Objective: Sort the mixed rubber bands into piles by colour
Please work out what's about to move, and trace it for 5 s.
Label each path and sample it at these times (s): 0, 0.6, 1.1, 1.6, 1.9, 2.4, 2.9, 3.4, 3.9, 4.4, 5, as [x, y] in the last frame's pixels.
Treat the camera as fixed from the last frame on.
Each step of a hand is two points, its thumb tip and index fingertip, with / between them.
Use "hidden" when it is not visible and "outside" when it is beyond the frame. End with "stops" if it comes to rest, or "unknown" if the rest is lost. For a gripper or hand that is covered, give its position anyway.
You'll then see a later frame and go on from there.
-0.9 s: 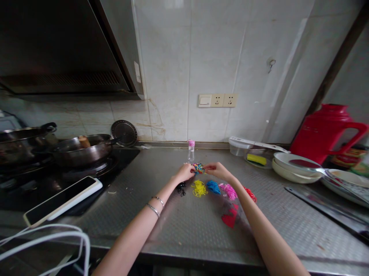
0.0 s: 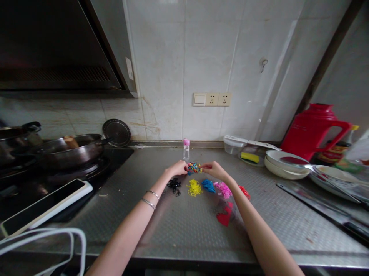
small black rubber band: hidden hidden hidden hidden hidden hidden hidden [185, 166] [174, 177] [174, 168] [174, 177]
left hand: [186, 173]/[188, 173] [186, 172]/[188, 173] [186, 171]/[188, 172] [184, 169]/[186, 171] [185, 168]/[186, 171] [185, 167]/[186, 169] [187, 167]/[187, 168] [185, 168]/[186, 168] [173, 179]/[173, 180] [174, 170]/[174, 171] [172, 179]/[174, 180]
right hand: [204, 170]/[200, 168] [204, 171]/[200, 170] [204, 172]/[200, 170] [204, 172]/[200, 171] [204, 173]/[200, 172] [205, 173]/[200, 173] [205, 174]/[201, 173] [204, 173]/[200, 172] [202, 173]/[198, 172] [191, 172]/[187, 171] [190, 173]/[188, 173]

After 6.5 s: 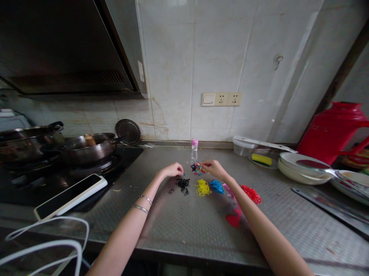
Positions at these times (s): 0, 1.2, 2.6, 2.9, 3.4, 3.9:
left hand: [182, 175]/[183, 177] [192, 161]/[192, 162] [193, 162]/[193, 164] [195, 167]/[196, 168] [195, 172]/[195, 172] [196, 175]/[195, 175]
right hand: [201, 166]/[199, 169] [211, 171]/[209, 167] [216, 168]/[212, 164] [217, 172]/[212, 169] [206, 178]/[199, 175] [209, 170]/[205, 168]

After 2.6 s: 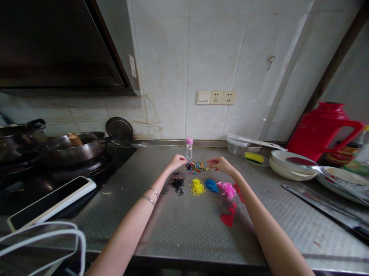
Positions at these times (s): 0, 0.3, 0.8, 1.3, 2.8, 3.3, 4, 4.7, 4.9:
left hand: [187, 162]/[188, 163] [190, 166]/[190, 167] [189, 172]/[190, 172] [190, 175]/[190, 174] [195, 166]/[196, 166] [192, 175]/[195, 172] [192, 174]/[193, 174] [206, 178]/[205, 178] [189, 166]/[189, 167]
right hand: [210, 167]/[206, 163] [211, 171]/[206, 168] [201, 178]/[193, 175] [203, 169]/[200, 168] [201, 164]/[200, 166] [242, 176]/[240, 178] [238, 179]/[233, 179] [217, 170]/[211, 168] [207, 172]/[201, 171]

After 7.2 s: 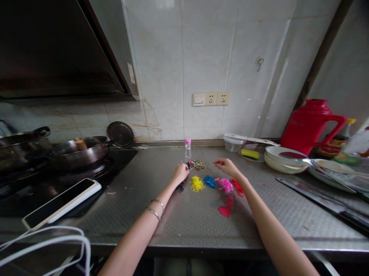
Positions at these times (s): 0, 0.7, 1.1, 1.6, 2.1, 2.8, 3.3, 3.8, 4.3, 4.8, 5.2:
left hand: [189, 171]/[189, 170] [204, 168]/[204, 169] [219, 175]/[218, 174] [182, 162]/[182, 164] [176, 161]/[177, 164] [176, 162]/[178, 164] [177, 163]/[178, 165] [177, 163]/[178, 165] [177, 163]/[178, 165] [178, 164]/[180, 166] [184, 165]/[185, 168]
right hand: [216, 164]/[213, 164] [220, 161]/[216, 159] [221, 159]/[218, 158] [218, 161]/[215, 161] [209, 166]/[205, 166] [205, 167]/[200, 163] [204, 165]/[202, 160] [201, 165]/[199, 160] [183, 177]/[176, 174] [206, 164]/[202, 161] [206, 169]/[202, 163]

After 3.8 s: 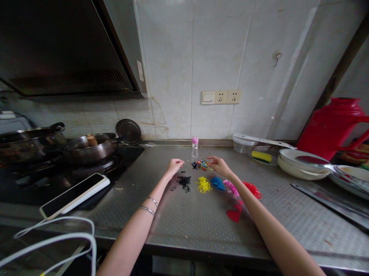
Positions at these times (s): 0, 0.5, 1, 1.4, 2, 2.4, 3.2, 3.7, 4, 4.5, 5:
left hand: [184, 162]/[185, 164] [183, 162]/[185, 164] [185, 163]/[186, 165] [191, 165]/[192, 167] [189, 165]/[191, 167] [191, 169]/[192, 169] [191, 167]/[192, 168] [185, 174]/[185, 175] [185, 166]/[184, 169] stops
right hand: [209, 165]/[206, 160] [189, 177]/[182, 173] [214, 164]/[209, 162] [213, 169]/[209, 164] [210, 167]/[204, 162] [208, 170]/[203, 168] [211, 170]/[205, 167] [212, 168]/[207, 166] [212, 168]/[210, 166] stops

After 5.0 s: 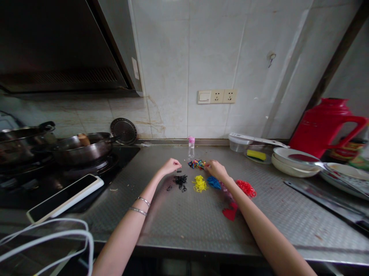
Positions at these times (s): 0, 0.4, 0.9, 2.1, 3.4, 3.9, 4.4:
left hand: [181, 166]/[182, 168] [181, 165]/[182, 168] [181, 165]/[182, 166] [183, 166]/[184, 168] [190, 165]/[190, 167] unknown
right hand: [206, 167]/[205, 167] [204, 166]/[203, 167] [187, 178]/[184, 175] [201, 166]/[201, 167] [208, 161]/[207, 161] stops

